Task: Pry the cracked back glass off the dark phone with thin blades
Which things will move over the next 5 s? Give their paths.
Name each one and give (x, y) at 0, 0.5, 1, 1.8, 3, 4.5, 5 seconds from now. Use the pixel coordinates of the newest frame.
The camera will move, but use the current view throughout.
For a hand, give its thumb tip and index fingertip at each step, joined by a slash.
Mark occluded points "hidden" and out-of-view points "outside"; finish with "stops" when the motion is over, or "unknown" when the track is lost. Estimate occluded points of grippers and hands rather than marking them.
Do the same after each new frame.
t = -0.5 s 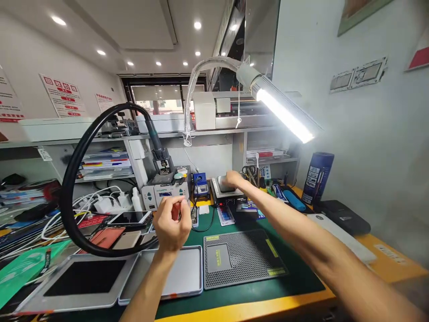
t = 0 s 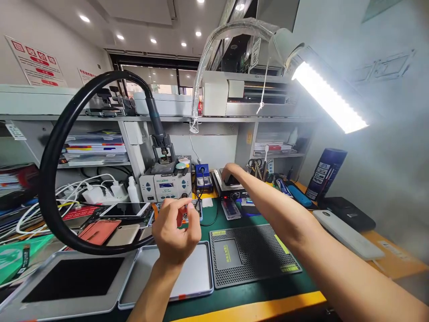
dark phone with cracked back glass: (229, 178) (235, 167) (255, 214) (258, 217) (255, 224) (225, 204) (224, 211)
left hand: (191, 206)/(193, 202) (202, 208)/(201, 205) (241, 208)/(239, 214) (245, 211)/(250, 211) (225, 209)/(246, 214) (207, 205)/(210, 189) (205, 198)/(210, 193)
right hand: (237, 189)/(255, 199) (237, 161)/(233, 170) (257, 212)/(245, 212) (251, 215)/(243, 217) (267, 248)/(254, 260) (254, 198)/(252, 199) (268, 209)/(273, 209)

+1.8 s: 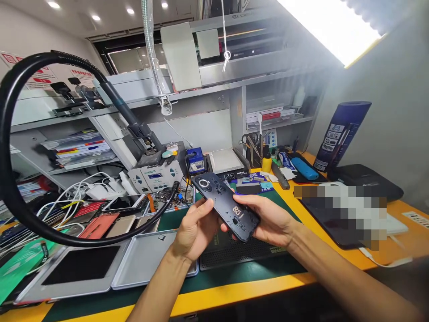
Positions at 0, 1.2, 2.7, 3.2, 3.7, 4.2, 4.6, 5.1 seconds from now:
dark phone with cracked back glass: (225, 206) (214, 214) (181, 199) (189, 204) (194, 201) (200, 199) stops
thin metal blade: hidden hidden hidden hidden hidden hidden (247, 187) (226, 206)
left hand: (216, 199)/(225, 197) (192, 199)/(225, 199) (163, 199)/(179, 177) (169, 189)/(187, 181) (172, 191)/(193, 180) (183, 190)/(209, 183) (182, 190)/(210, 184) (183, 193)/(207, 187)
right hand: (232, 199)/(221, 203) (232, 240)/(221, 252) (249, 178)/(249, 178) (264, 188)/(270, 187) unknown

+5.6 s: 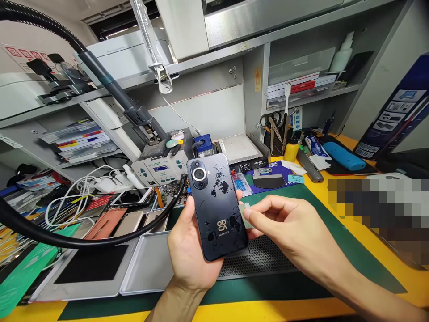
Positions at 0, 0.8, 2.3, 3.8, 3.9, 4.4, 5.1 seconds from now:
dark phone with cracked back glass: (217, 207) (216, 210) (219, 208) (230, 214) (229, 214) stops
thin metal blade: (245, 215) (241, 215) (240, 214) (253, 224) (254, 224) (258, 233) (262, 235)
left hand: (192, 196)/(222, 186) (194, 204)/(224, 191) (199, 199)/(230, 193) (229, 203)/(245, 198) (230, 207)/(245, 199) (228, 218)/(242, 201) (222, 223)/(249, 206)
right hand: (242, 212)/(247, 227) (240, 215)/(243, 226) (240, 213)/(244, 227) (252, 220)/(259, 230) (254, 221)/(258, 229) (260, 229)/(255, 231) (265, 238)/(261, 241)

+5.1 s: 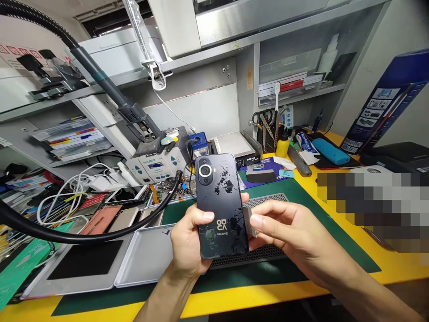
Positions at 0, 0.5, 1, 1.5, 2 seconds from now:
dark phone with cracked back glass: (222, 205) (222, 208) (222, 206) (224, 204) (255, 224)
thin metal blade: (249, 220) (251, 224) (251, 219) (247, 217) (297, 194)
left hand: (213, 211)/(238, 194) (215, 220)/(240, 197) (213, 213)/(236, 193) (203, 192)/(236, 188) (269, 236)/(262, 219)
right hand: (251, 222)/(249, 226) (252, 222)/(248, 228) (251, 213)/(249, 226) (245, 212)/(246, 226) (294, 192)/(292, 200)

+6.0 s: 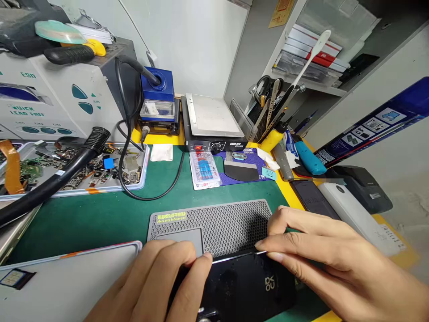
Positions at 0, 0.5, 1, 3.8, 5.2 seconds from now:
thin metal blade: (261, 252) (262, 251) (247, 244) (268, 242) (257, 240)
right hand: (284, 261)/(260, 260) (280, 262)/(261, 265) (265, 252)/(251, 256) (286, 251)/(275, 256) (278, 243)/(257, 246)

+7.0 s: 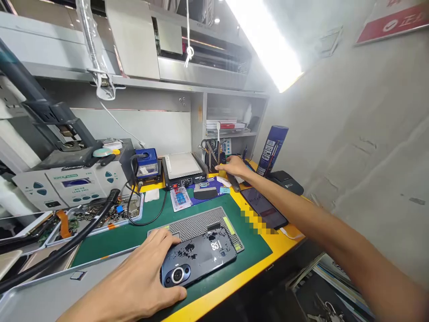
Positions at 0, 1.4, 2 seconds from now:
yellow squeeze bottle with black nozzle: (223, 172) (256, 226) (258, 228)
left hand: (175, 282)/(181, 245) (206, 225)/(205, 234) (206, 223)/(209, 231)
right hand: (219, 164)/(225, 161) (251, 234)/(240, 220) (252, 236)/(239, 222)

